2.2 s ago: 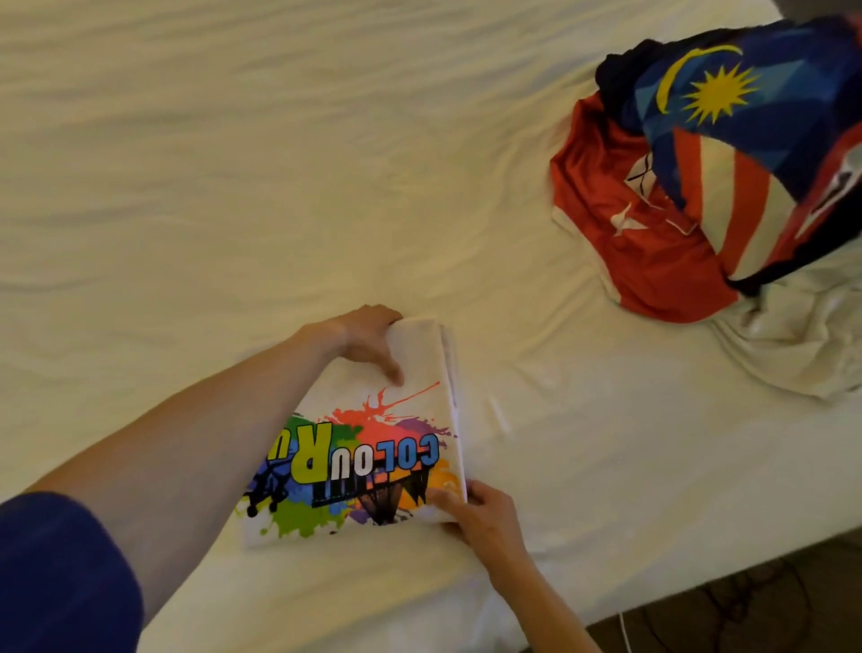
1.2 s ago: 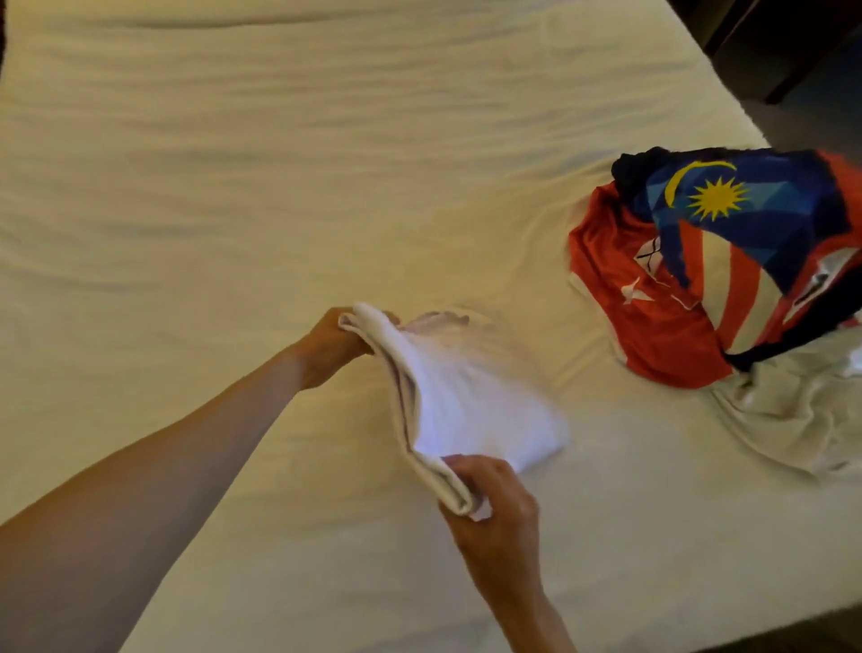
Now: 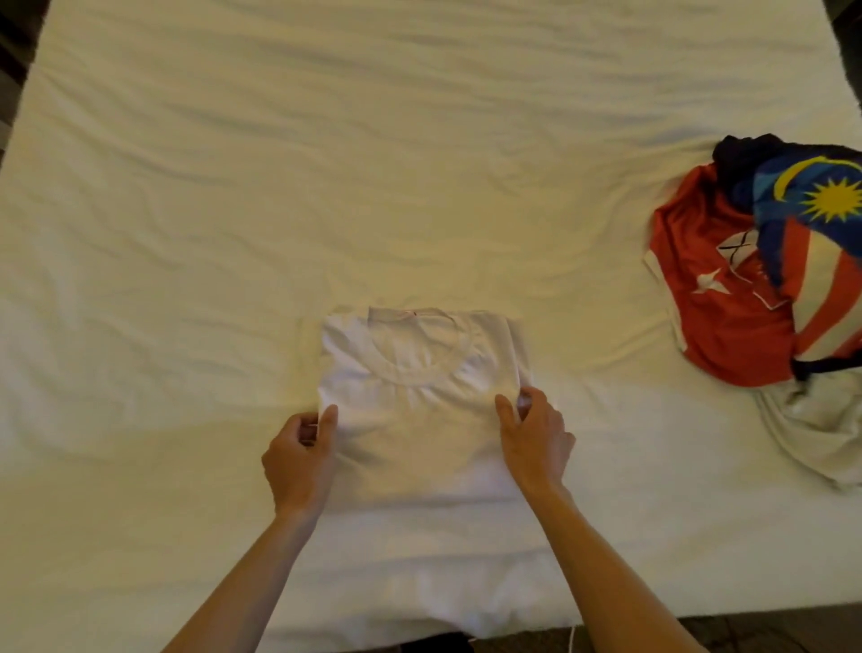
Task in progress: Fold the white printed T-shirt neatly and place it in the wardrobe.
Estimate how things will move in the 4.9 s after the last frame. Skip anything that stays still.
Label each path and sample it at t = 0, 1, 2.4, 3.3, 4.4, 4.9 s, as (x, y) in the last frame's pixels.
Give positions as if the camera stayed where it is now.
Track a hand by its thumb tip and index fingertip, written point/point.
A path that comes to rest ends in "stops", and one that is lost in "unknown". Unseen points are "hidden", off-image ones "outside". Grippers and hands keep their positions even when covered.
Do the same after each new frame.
left hand: (327, 409)/(328, 426) (333, 422)/(325, 465) (374, 406)/(356, 361) (356, 381)/(345, 408) unknown
right hand: (506, 397)/(519, 394) (530, 410)/(529, 447) (471, 411)/(485, 362) (507, 379)/(514, 396) unknown

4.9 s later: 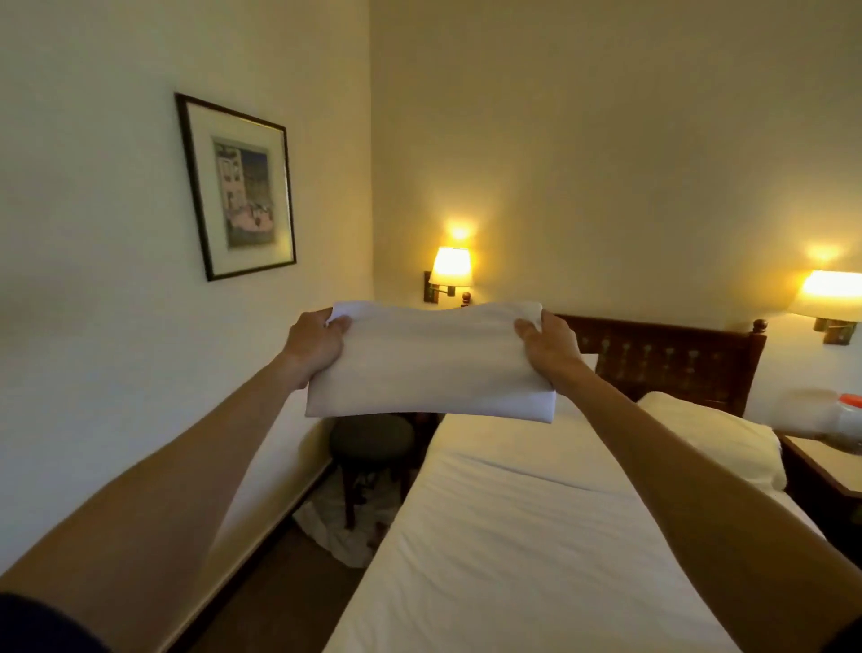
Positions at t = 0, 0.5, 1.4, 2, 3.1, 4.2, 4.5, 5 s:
white printed T-shirt: (434, 359) outside outside outside outside hidden hidden hidden
left hand: (344, 314)/(338, 315) outside unknown
right hand: (522, 318)/(523, 320) (118, 326)/(125, 320) outside outside outside unknown

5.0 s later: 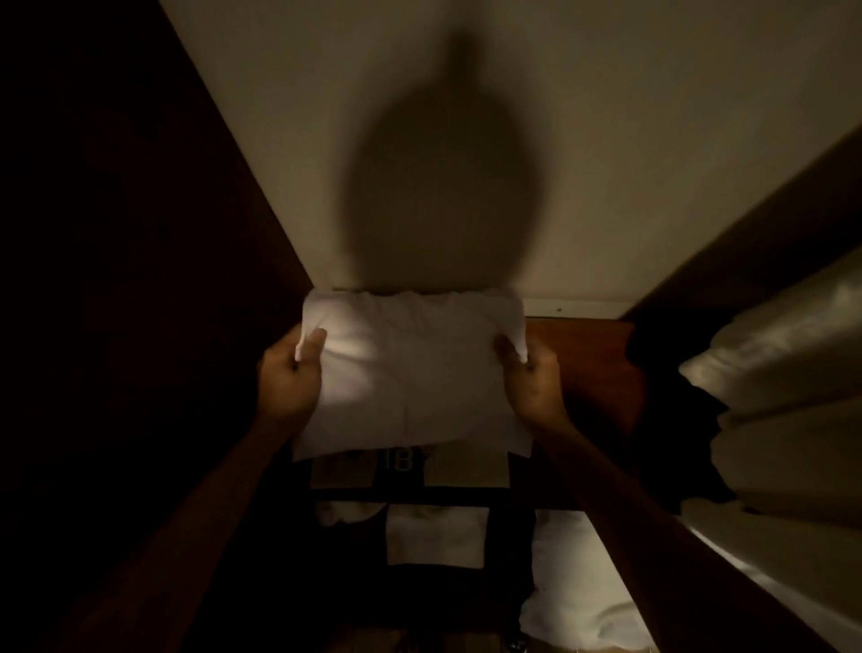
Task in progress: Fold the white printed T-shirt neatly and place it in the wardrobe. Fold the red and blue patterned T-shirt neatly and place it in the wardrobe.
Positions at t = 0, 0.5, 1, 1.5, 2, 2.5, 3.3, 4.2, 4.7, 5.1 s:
white printed T-shirt: (411, 370) (406, 384) (409, 398) (411, 413) (411, 413) (411, 413) (411, 413) hidden hidden hidden
left hand: (320, 332)/(325, 351) (325, 409)/(314, 404) (320, 438)/(310, 428) (308, 473)/(289, 442) (248, 389)/(258, 366) unknown
right hand: (497, 334)/(493, 329) (486, 415)/(492, 412) (493, 459)/(494, 455) (499, 483)/(500, 477) (650, 503)/(622, 497) unknown

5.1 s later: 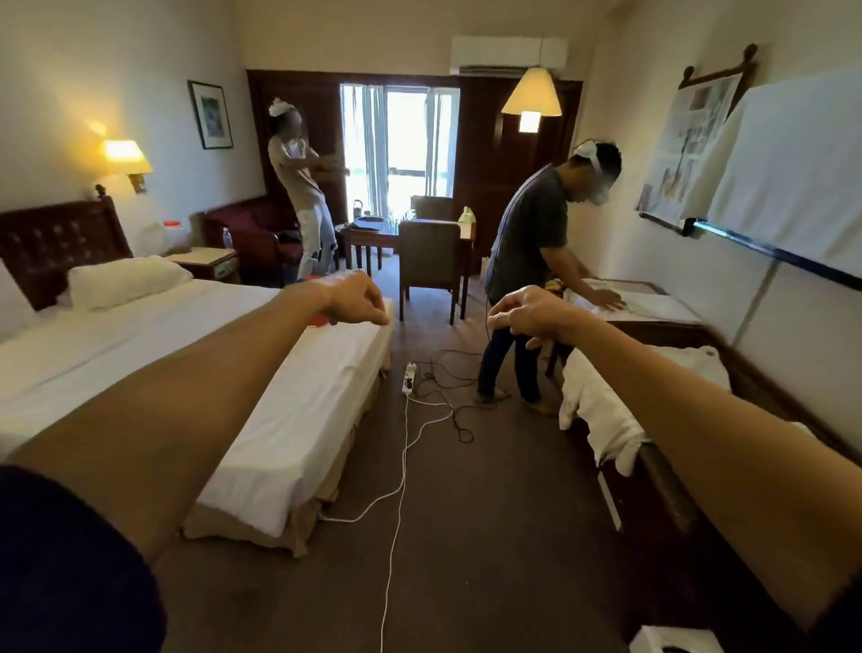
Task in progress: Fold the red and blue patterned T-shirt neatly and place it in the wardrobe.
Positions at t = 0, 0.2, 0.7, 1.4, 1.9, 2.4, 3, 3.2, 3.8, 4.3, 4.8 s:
red and blue flag-patterned T-shirt: (305, 293) (305, 293) (305, 293) (305, 293) (305, 293) (305, 293) (303, 292) (304, 291) (293, 252) (252, 209) (221, 211)
left hand: (390, 320)/(384, 318) (403, 306)/(398, 304) (402, 255)/(395, 260) (361, 245)/(359, 245) (325, 244)/(322, 248) (313, 262)/(313, 264) (327, 296)/(312, 298) (318, 297)/(317, 296) (275, 245)/(278, 244) (240, 160)/(226, 162) (184, 145)/(186, 144)
right hand: (487, 318)/(487, 315) (469, 303)/(469, 302) (435, 257)/(435, 258) (382, 235)/(383, 236) (346, 236)/(345, 238) (334, 266)/(333, 268) (323, 280)/(314, 281) (319, 278)/(317, 281) (277, 217)/(278, 219) (247, 148)/(252, 156) (228, 132)/(232, 139)

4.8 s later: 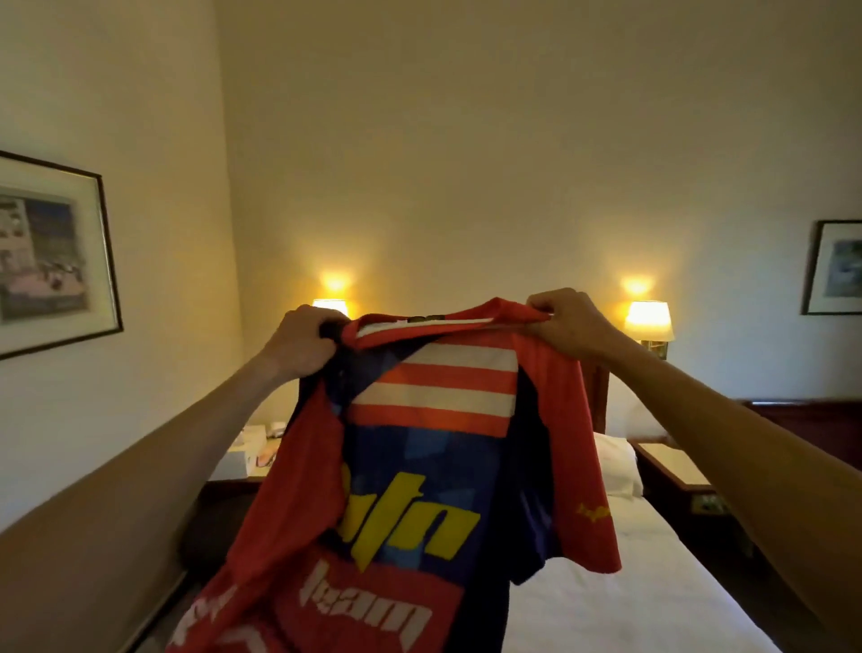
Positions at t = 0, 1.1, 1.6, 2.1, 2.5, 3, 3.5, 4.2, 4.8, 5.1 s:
red and blue flag-patterned T-shirt: (411, 498) (474, 482) (495, 496) (513, 486) (510, 527) outside (358, 597) outside outside outside
left hand: (328, 347)/(350, 344) (362, 277)/(370, 286) (385, 301)/(387, 306) (387, 304)/(391, 313) (387, 349)/(393, 354) (303, 494)/(311, 491) (386, 402)/(394, 401) outside outside outside
right hand: (508, 317)/(526, 333) (565, 316)/(569, 325) (598, 320)/(601, 321) (629, 307)/(623, 303) (621, 342)/(610, 344) (511, 541)/(498, 548) (475, 585)/(465, 594) outside outside outside

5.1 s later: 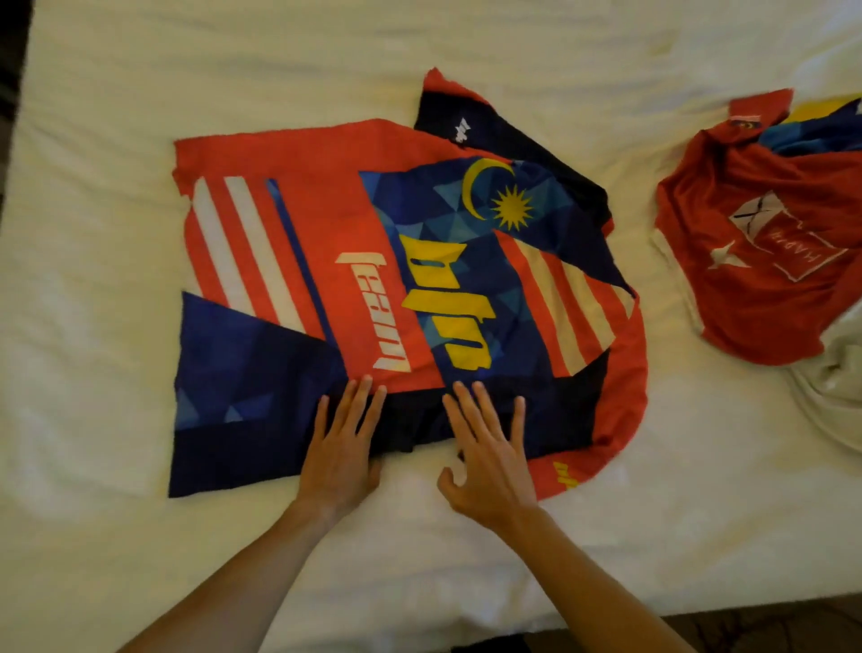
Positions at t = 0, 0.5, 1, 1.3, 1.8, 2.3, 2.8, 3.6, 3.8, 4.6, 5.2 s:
red and blue flag-patterned T-shirt: (404, 303) (352, 310) (345, 328) (340, 321) (332, 302) (309, 295) (279, 327) (299, 329) (302, 328) (321, 322) (340, 319)
left hand: (371, 460)/(375, 391) (193, 479)/(194, 417) (199, 263)/(180, 240) (177, 182)/(170, 194) (148, 150)/(154, 178) (137, 274)/(152, 308) (104, 418)/(100, 460) (377, 456)/(387, 428) (421, 463)/(431, 412) (487, 502)/(499, 450) (514, 500)/(508, 448)
right hand: (447, 473)/(451, 396) (349, 483)/(321, 436) (297, 271)/(292, 245) (279, 195)/(274, 142) (235, 170)/(239, 153) (175, 209)/(110, 192) (105, 300)/(103, 310) (488, 431)/(532, 405) (533, 439)/(560, 445) (574, 335)/(573, 362) (581, 364)/(594, 367)

